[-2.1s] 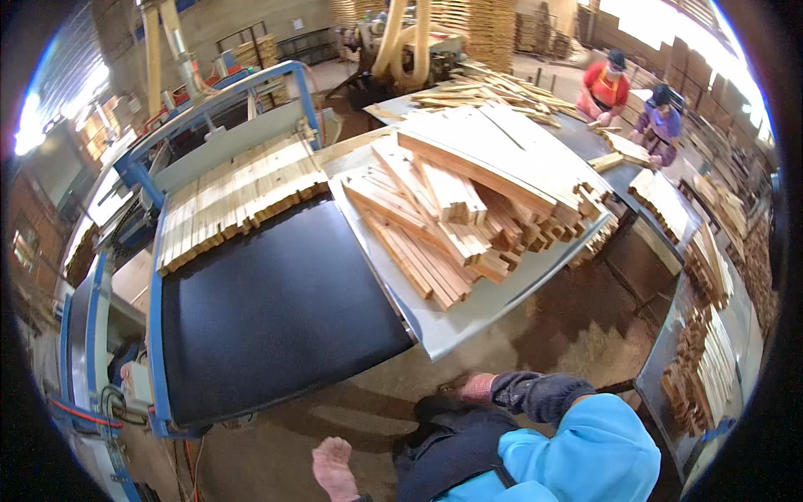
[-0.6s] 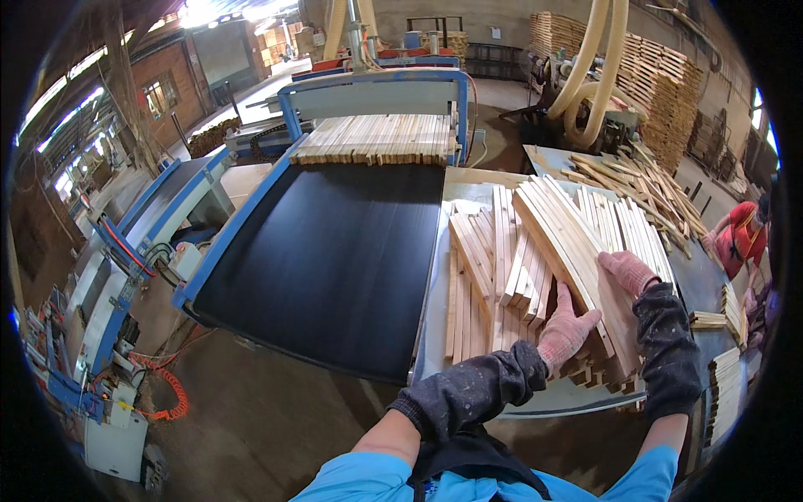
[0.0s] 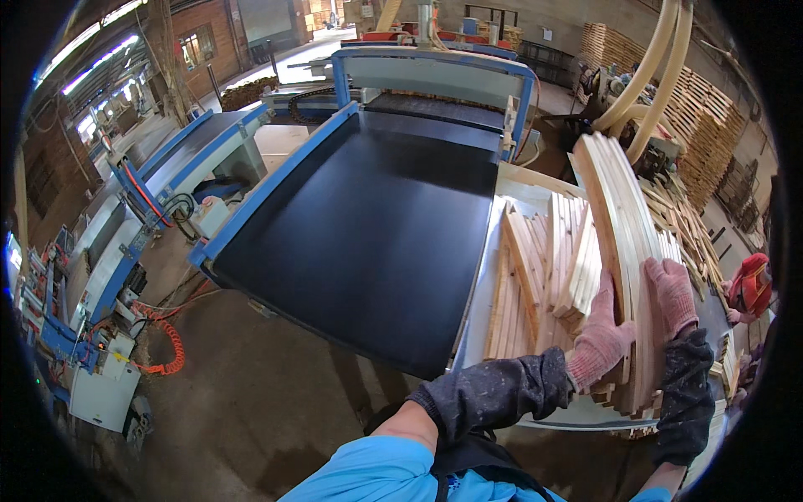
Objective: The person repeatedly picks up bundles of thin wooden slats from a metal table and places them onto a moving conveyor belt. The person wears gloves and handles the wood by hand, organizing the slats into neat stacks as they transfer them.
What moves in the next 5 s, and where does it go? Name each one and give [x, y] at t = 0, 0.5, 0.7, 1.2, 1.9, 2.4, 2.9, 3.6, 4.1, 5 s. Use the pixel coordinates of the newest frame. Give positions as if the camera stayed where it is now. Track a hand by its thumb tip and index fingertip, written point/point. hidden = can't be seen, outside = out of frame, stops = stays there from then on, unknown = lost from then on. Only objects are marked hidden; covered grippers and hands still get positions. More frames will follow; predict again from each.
narrow bundle of wooden slats: [627, 270] [387, 233] [330, 255] [267, 214] [274, 203] stops
small bunch of wooden slats: [577, 257] [577, 257] [577, 257] [577, 257] [577, 257] [596, 268] [613, 281] [605, 298] [601, 297] [599, 290]
wide bundle of wooden slats: hidden hidden hidden hidden [654, 322] [654, 322] [654, 322] [640, 327] [631, 327] [631, 310]
left hand: [631, 319]/[598, 270] [379, 269]/[375, 233] [319, 278]/[319, 254] [235, 251]/[226, 237] [362, 234]/[374, 223] [583, 282]/[570, 253] [609, 290]/[604, 276] [601, 299]/[584, 277] [603, 309]/[577, 278] [611, 325]/[603, 281]
right hand: [650, 262]/[658, 282] [407, 249]/[427, 259] [339, 269]/[361, 275] [268, 227]/[294, 229] [382, 258]/[407, 245] [598, 284]/[613, 281] [617, 291]/[623, 289] [689, 333]/[693, 337] [665, 339]/[662, 356] [664, 338]/[667, 339]

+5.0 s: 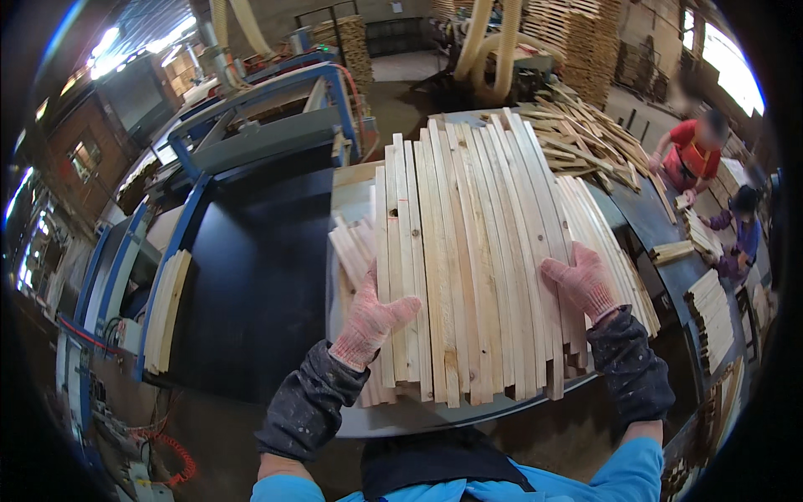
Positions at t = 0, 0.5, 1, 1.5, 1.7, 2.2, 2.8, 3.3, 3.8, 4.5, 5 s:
small bunch of wooden slats: [399, 264] [204, 301] [203, 334] [189, 318] [188, 319] hidden hidden hidden hidden hidden hidden
wide bundle of wooden slats: [470, 257] [240, 293] [226, 329] [212, 320] stops
brown-faced wooden slat: hidden hidden hidden hidden hidden [203, 309] [182, 308] [156, 286] [172, 314] [247, 317] [234, 317]
left hand: [420, 301]/[400, 252] [209, 343]/[202, 300] [201, 354]/[200, 328] [194, 340]/[180, 319] [192, 348]/[179, 331] [192, 349]/[176, 336] [192, 351]/[179, 335] [164, 339]/[146, 316] [179, 364]/[159, 341] [228, 374]/[218, 344] [219, 350]/[217, 332]
right hand: [544, 263]/[559, 257] [301, 309]/[329, 294] [259, 337]/[277, 329] [236, 335]/[251, 324] [230, 333]/[245, 323] [199, 262]/[201, 255] [178, 247]/[180, 233] [227, 287]/[245, 267] [232, 323]/[243, 312] [244, 327]/[250, 323] [229, 325]/[248, 311]

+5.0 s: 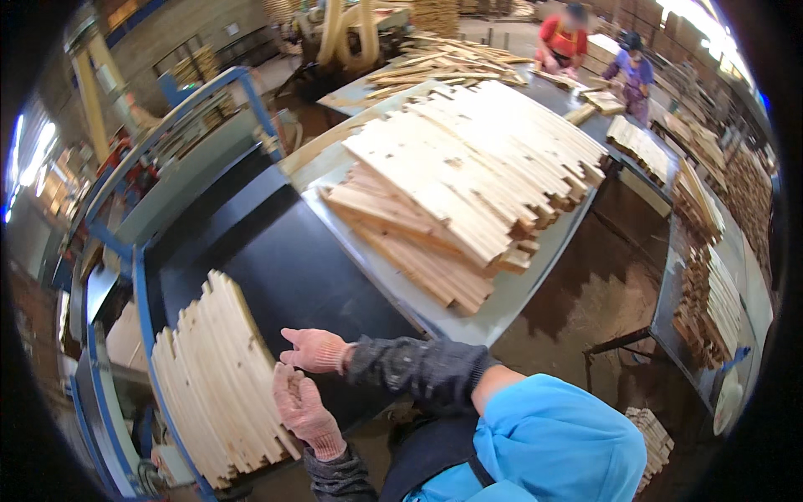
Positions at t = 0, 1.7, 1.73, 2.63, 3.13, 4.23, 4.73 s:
wide bundle of wooden slats: [452, 169] [461, 181] [459, 180] [428, 188] [350, 303] [362, 299] [348, 305]
small bunch of wooden slats: hidden hidden hidden hidden hidden [306, 333] [269, 362]
left hand: [303, 381]/[284, 364] [413, 212]/[394, 205] [418, 208]/[397, 201] [422, 249]/[366, 228] [342, 371]/[297, 346] [337, 345]/[281, 337] [299, 373]/[273, 370]
right hand: [283, 356]/[288, 332] [527, 154]/[524, 161] [523, 156]/[522, 161] [486, 151]/[489, 147] [413, 259]/[429, 247] [415, 263]/[428, 246] [401, 257]/[413, 251]

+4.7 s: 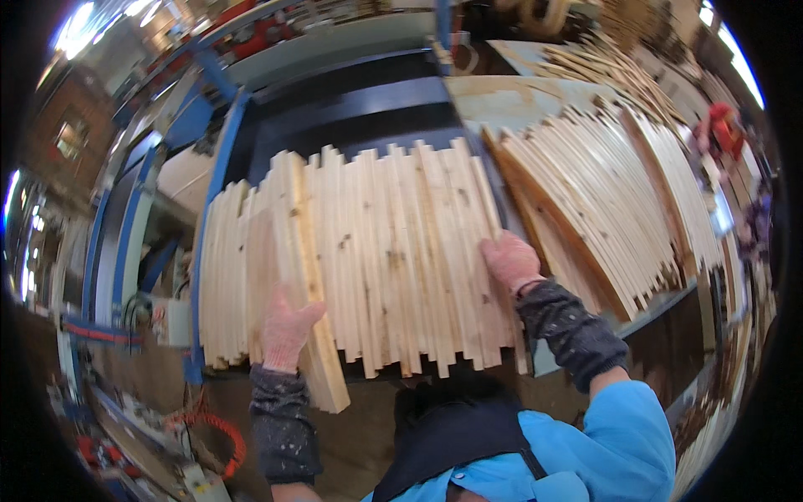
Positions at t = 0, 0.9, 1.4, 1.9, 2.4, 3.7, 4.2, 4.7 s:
wide bundle of wooden slats: [408, 257] [426, 251] stops
small bunch of wooden slats: [301, 276] [526, 214] [622, 181] [623, 189] [623, 187] hidden hidden hidden
bundle of wooden slats: [678, 188] [678, 188] [678, 188] [678, 188] [678, 188] [664, 198] [664, 200] [661, 173]
left hand: [324, 303]/[301, 283] [506, 304]/[488, 229] [179, 325]/[151, 319] [180, 329]/[153, 318] [364, 283]/[351, 242] [675, 216]/[642, 195] [670, 220]/[634, 196] [668, 213]/[627, 174]
right hand: [485, 246]/[498, 245] [542, 216]/[532, 210] [620, 196]/[621, 194] [615, 226]/[638, 216] [631, 239]/[644, 220] [682, 199]/[681, 201] [683, 198]/[684, 206] [690, 171]/[691, 188]

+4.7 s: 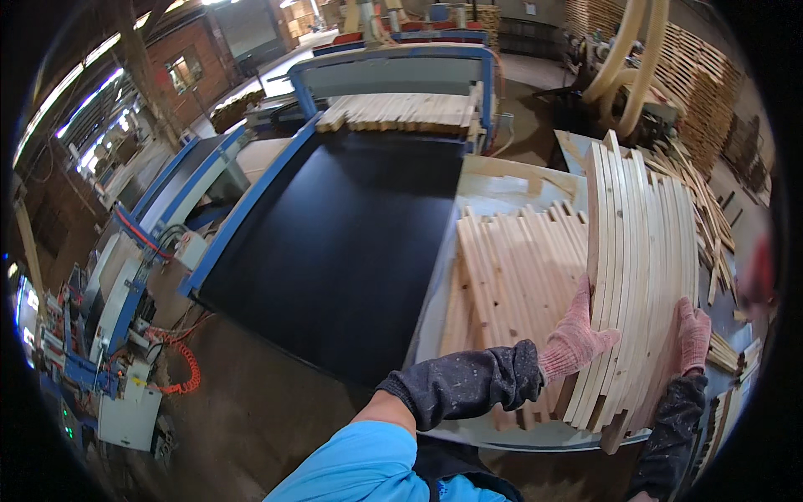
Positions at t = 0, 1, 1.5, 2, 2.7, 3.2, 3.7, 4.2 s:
bundle of wooden slats: [634, 289] [325, 289] [290, 269] [257, 246] stops
wide bundle of wooden slats: [514, 282] [514, 282] [514, 282] [514, 282] [514, 282] [554, 327] [561, 330] [530, 312]
left hand: [613, 332]/[580, 277] [283, 305]/[286, 276] [261, 270]/[253, 258] [218, 274]/[220, 260] [424, 343]/[433, 316] [488, 353]/[489, 332] [496, 366]/[494, 332] [461, 325]/[460, 301]
right hand: [686, 299]/[683, 321] [363, 293]/[388, 310] [303, 281]/[326, 288] [266, 270]/[280, 274] [572, 397]/[608, 390] [609, 410]/[643, 402] [593, 416]/[642, 392] [563, 431]/[598, 405]

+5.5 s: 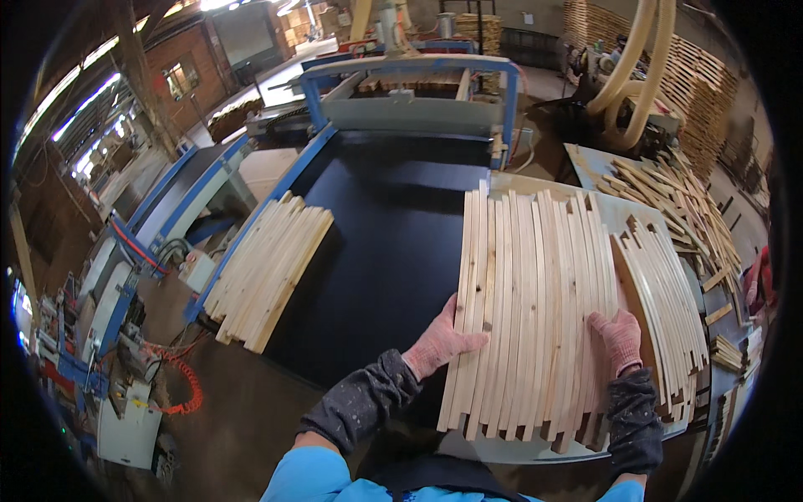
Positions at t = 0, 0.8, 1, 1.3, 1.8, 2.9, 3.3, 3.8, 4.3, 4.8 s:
wide bundle of wooden slats: [533, 314] [380, 316] [354, 301] [359, 305] [355, 300] stops
narrow bundle of wooden slats: hidden [518, 328] [518, 328] [518, 328] [518, 328] [506, 331] [479, 330] [441, 325] [435, 326] [442, 333]
pale wooden slat: hidden hidden hidden hidden hidden hidden [514, 327] [480, 319] [560, 320] [555, 347]
left hand: [487, 338]/[472, 295] [332, 310]/[321, 302] [312, 297]/[302, 290] [317, 293]/[316, 275] [427, 347]/[437, 323] [470, 395]/[477, 365] [439, 405]/[438, 383] [446, 376]/[450, 338] [440, 379]/[446, 342] [405, 363]/[407, 327]
right hand: [590, 315]/[605, 323] [419, 326]/[446, 338] [401, 314]/[419, 327] [391, 317]/[420, 315] [552, 428]/[586, 434] [530, 384]/[557, 372] [500, 339]/[520, 346] [469, 325]/[486, 329] [552, 352]/[567, 344] [480, 302]/[485, 304]

